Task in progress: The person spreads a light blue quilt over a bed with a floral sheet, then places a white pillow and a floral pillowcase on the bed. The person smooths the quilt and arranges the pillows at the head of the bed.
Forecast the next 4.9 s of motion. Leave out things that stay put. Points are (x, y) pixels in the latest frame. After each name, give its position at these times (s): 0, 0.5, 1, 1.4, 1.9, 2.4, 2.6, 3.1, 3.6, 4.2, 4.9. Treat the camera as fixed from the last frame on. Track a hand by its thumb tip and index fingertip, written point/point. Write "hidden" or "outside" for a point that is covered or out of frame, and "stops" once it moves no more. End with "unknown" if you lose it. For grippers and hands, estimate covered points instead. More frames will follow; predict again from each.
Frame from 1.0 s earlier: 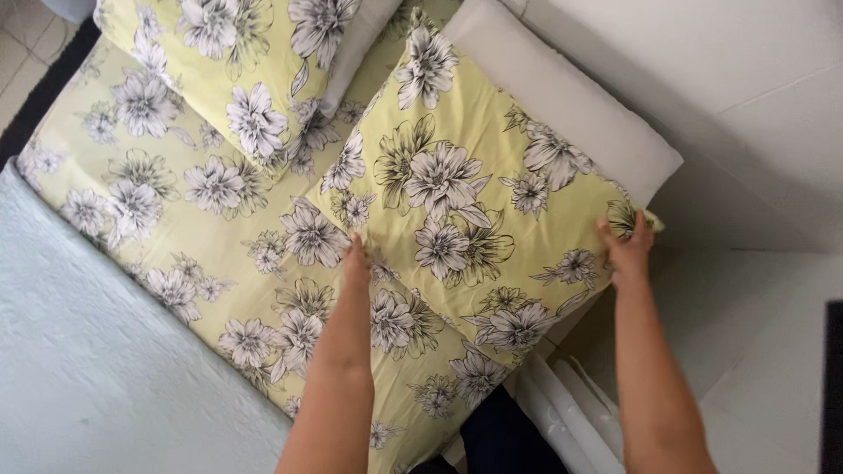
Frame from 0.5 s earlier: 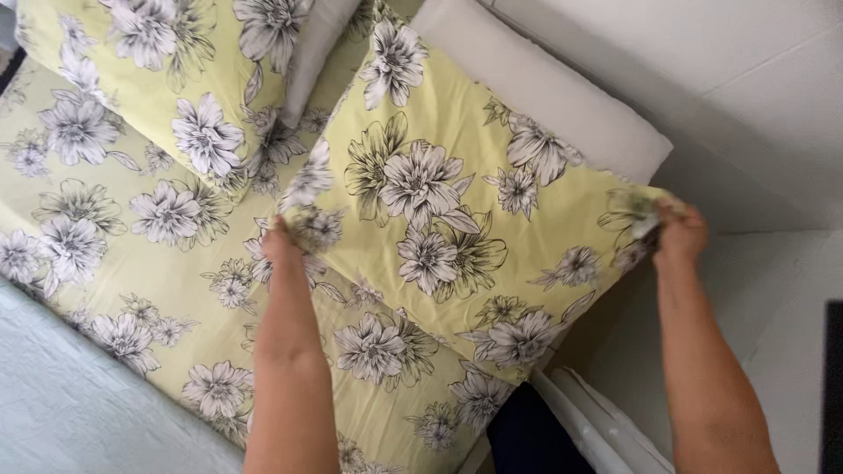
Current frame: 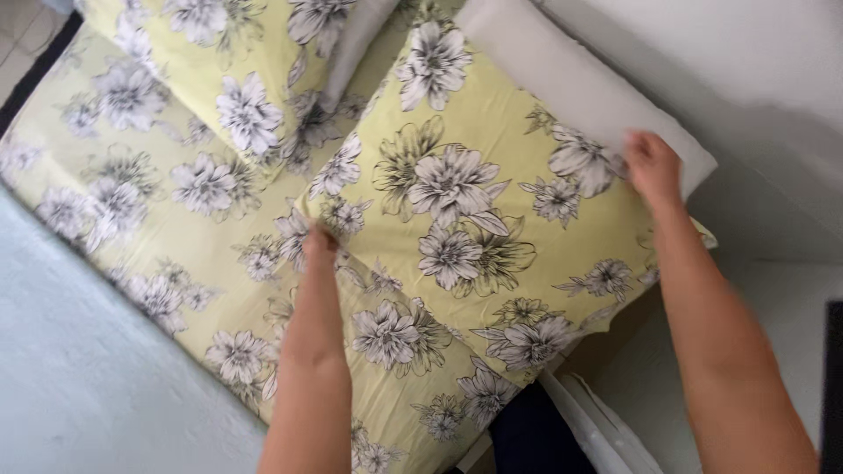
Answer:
yellow floral pillow: (485, 204) (480, 204) (503, 210) (500, 209) (494, 208) (376, 256) stops
left hand: (308, 212)/(325, 223) (318, 237)/(327, 233) (531, 384)/(519, 371) (537, 383)/(530, 380) (531, 385)/(521, 386) (491, 407)/(484, 402) (431, 440)/(415, 416) outside outside outside outside
right hand: (629, 142)/(633, 137) (530, 96)/(536, 94) (663, 219)/(684, 203) (695, 226)/(699, 214) (690, 216)/(705, 202) (517, 341)/(543, 288) (484, 377)/(508, 326) outside outside outside outside

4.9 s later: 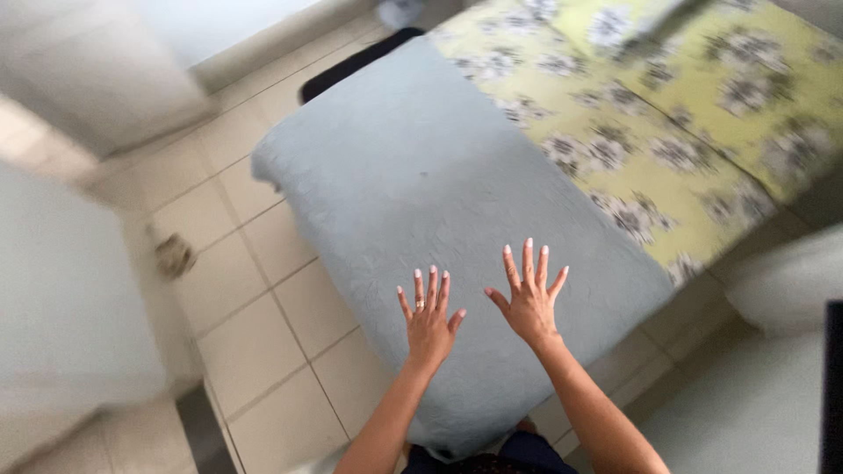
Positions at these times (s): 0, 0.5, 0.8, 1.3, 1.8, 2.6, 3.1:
left hand: (465, 310)/(443, 274) (422, 306)/(417, 266) (400, 295)/(402, 255) (330, 253)/(339, 218) (257, 232)/(260, 195) (169, 178)/(175, 147) (133, 144)/(131, 112)
right hand: (484, 291)/(505, 249) (449, 316)/(482, 283) (417, 310)/(453, 283) (335, 275)/(369, 260) (283, 267)/(311, 254) (196, 253)/(218, 252) (182, 183)/(201, 168)

